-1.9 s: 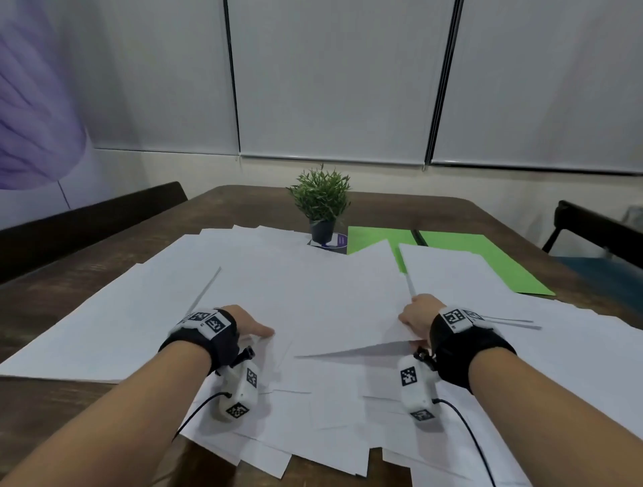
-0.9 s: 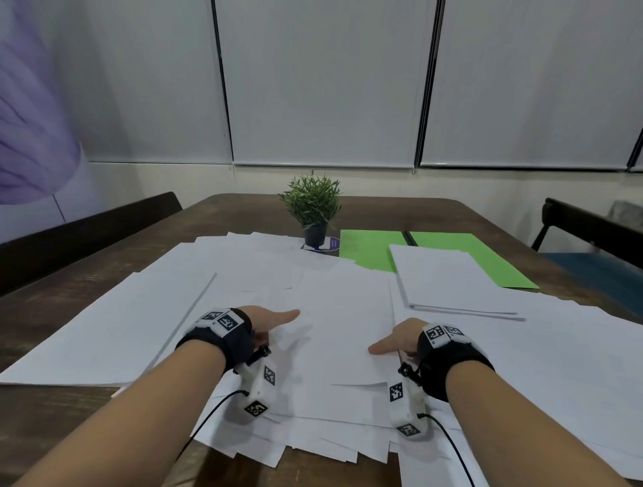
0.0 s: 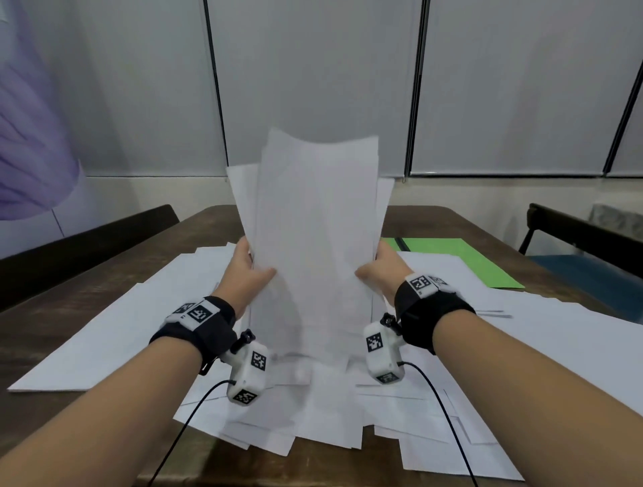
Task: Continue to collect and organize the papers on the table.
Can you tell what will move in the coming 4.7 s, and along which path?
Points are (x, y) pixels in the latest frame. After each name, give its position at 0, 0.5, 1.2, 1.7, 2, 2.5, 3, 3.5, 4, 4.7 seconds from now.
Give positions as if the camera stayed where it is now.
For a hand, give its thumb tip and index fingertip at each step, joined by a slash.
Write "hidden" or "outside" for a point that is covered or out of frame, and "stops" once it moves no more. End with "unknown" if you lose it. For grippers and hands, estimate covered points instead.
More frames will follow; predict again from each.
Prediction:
gathered stack of white paper: (314, 246) (303, 262) (338, 300) (344, 327) (346, 328) (346, 330) (343, 329) (345, 330) (343, 329) (348, 325)
few white paper sheets: hidden hidden hidden hidden hidden hidden (265, 332) (260, 331) (236, 309) (318, 310)
left hand: (278, 268)/(268, 238) (269, 264)/(256, 257) (267, 305)/(247, 304) (286, 343)/(260, 347) (284, 317)/(261, 331) (298, 318)/(271, 322) (277, 330)/(247, 334) (247, 324)/(225, 330) (193, 294)/(175, 285) (285, 314)/(273, 319)
right hand: (359, 275)/(352, 249) (335, 280)/(347, 263) (381, 302)/(380, 294) (388, 328)/(393, 330) (393, 335)/(403, 328) (392, 330)/(399, 329) (388, 331)/(395, 334) (392, 322)/(401, 323) (390, 338)/(395, 327) (388, 294)/(391, 316)

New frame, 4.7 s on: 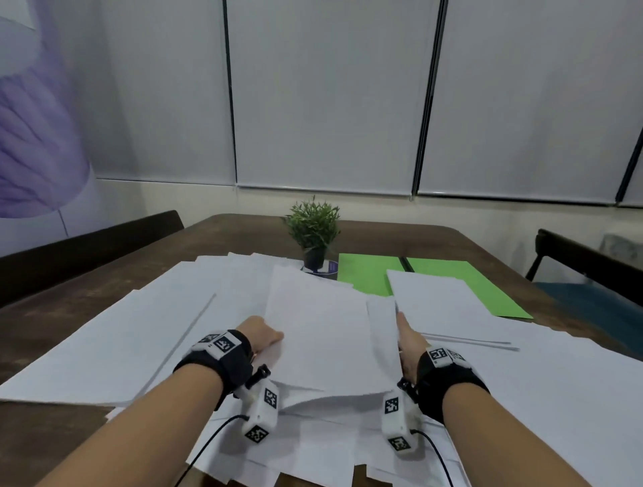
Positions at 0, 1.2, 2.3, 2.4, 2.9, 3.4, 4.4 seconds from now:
gathered stack of white paper: (347, 346) (325, 325) (342, 325) (354, 327) (352, 325) (347, 324) (347, 322)
left hand: (282, 332)/(269, 336) (270, 306)/(246, 315) (279, 325)/(268, 330) (283, 323)/(269, 340) (265, 314)/(247, 315) (273, 311)/(254, 308) (266, 310)/(245, 308)
right hand: (390, 316)/(392, 338) (375, 319)/(380, 324) (396, 324)/(393, 329) (403, 319)/(401, 321) stops

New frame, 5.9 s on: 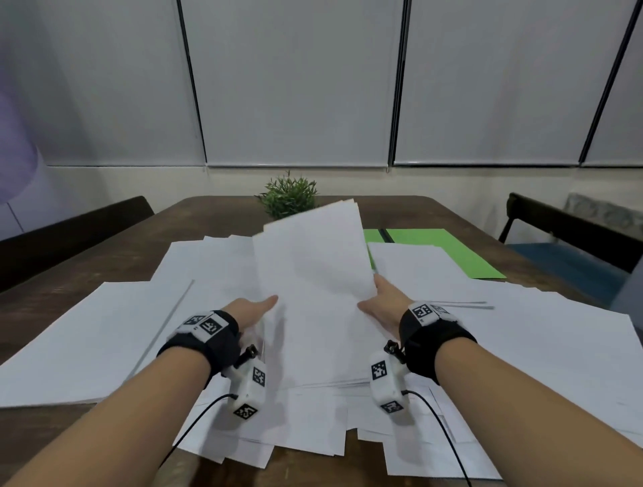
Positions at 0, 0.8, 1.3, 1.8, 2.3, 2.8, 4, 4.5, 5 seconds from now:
gathered stack of white paper: (316, 296) (311, 298) (306, 231) (310, 221) (312, 255) (339, 324) (333, 324) (334, 325) (332, 331)
few white paper sheets: hidden hidden hidden hidden hidden (244, 317) (241, 322) (242, 240) (327, 312)
left hand: (277, 294)/(254, 313) (269, 234)/(259, 246) (269, 218)/(253, 200) (255, 203)/(260, 204) (269, 272)/(247, 268) (263, 311)/(238, 321) (230, 328)/(204, 325) (213, 218)/(201, 214) (289, 295)/(267, 301)
right hand: (355, 307)/(357, 285) (348, 269)/(351, 254) (346, 246)/(350, 231) (346, 234)/(353, 219) (349, 266)/(353, 261) (378, 314)/(392, 307) (371, 323)/(390, 313) (374, 323)/(381, 324) (373, 289)/(385, 306)

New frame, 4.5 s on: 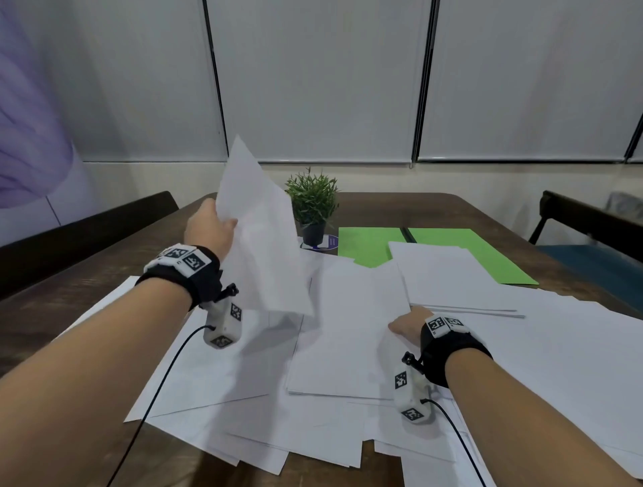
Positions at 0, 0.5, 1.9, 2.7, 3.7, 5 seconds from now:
gathered stack of white paper: (352, 327) (350, 334) (351, 323) (352, 328) (352, 338) (352, 313)
few white paper sheets: (261, 239) (345, 314) hidden hidden hidden hidden
loose bunch of white sheets: hidden (235, 308) (253, 332) (250, 243) (313, 185) (356, 290)
left hand: (233, 217)/(221, 213) (307, 296)/(285, 300) (240, 326)/(217, 329) (209, 221)/(201, 225) (272, 172)/(262, 174) (322, 306)/(303, 317)
right hand: (394, 328)/(401, 328) (394, 292)/(406, 310) (402, 325)/(407, 323) (399, 326)/(408, 323) (403, 290)/(409, 310) (390, 331)/(391, 314)

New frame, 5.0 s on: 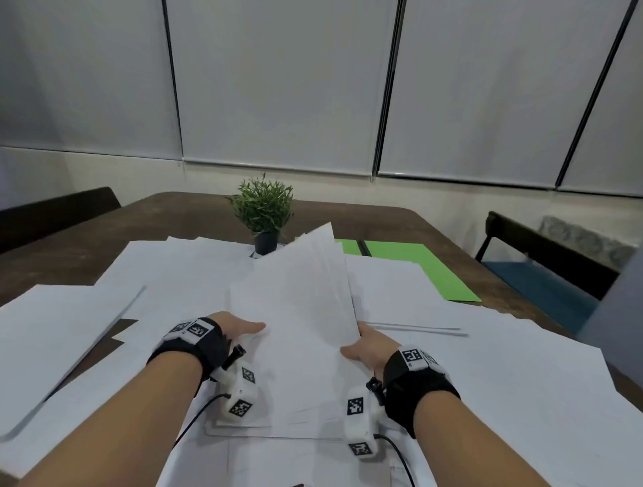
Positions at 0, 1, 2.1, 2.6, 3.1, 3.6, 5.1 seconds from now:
gathered stack of white paper: (296, 331) (256, 252) (241, 251) (240, 256) (249, 252) (240, 261) (192, 333)
left hand: (264, 324)/(242, 336) (214, 244)/(190, 211) (189, 243)/(186, 238) (205, 178)/(205, 142) (202, 228)/(193, 214) (188, 279)/(182, 270) (14, 354)/outside
right hand: (335, 352)/(339, 332) (290, 269)/(306, 251) (284, 269)/(299, 257) (290, 191)/(295, 144) (297, 237)/(305, 217) (286, 290)/(288, 278) (243, 337)/(251, 324)

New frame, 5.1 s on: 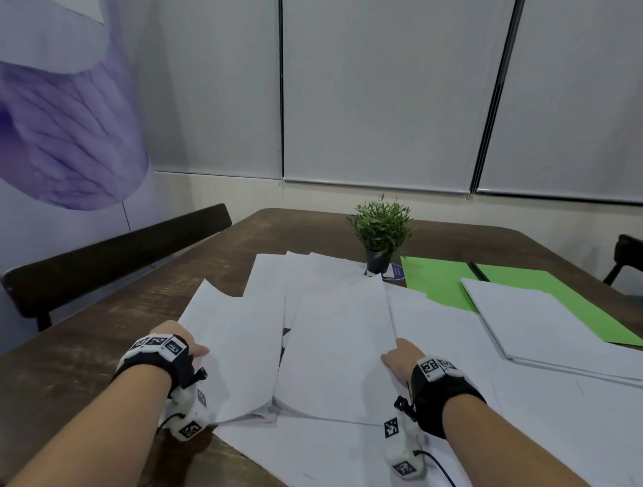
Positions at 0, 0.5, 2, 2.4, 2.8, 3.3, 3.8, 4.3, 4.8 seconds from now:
gathered stack of white paper: (337, 346) (338, 354) (366, 270) (368, 270) (365, 273) (302, 316) (196, 353) (158, 336) (158, 336)
neat pile of white paper: (229, 351) (256, 244) hidden hidden hidden hidden hidden hidden hidden
left hand: (207, 348)/(182, 352) (231, 240)/(208, 232) (365, 242)/(330, 214) (349, 239)/(322, 215) (346, 294)/(328, 290) (263, 330)/(255, 319) (138, 353)/(131, 352) (274, 276)/(245, 268) (287, 289)/(266, 290)
right hand: (388, 357)/(389, 344) (393, 356)/(391, 352) (419, 278)/(435, 254) (431, 271)/(446, 254) (419, 311)/(428, 300) (341, 335)/(339, 327) (242, 353)/(251, 359) (363, 296)/(394, 292) (368, 317)/(383, 310)

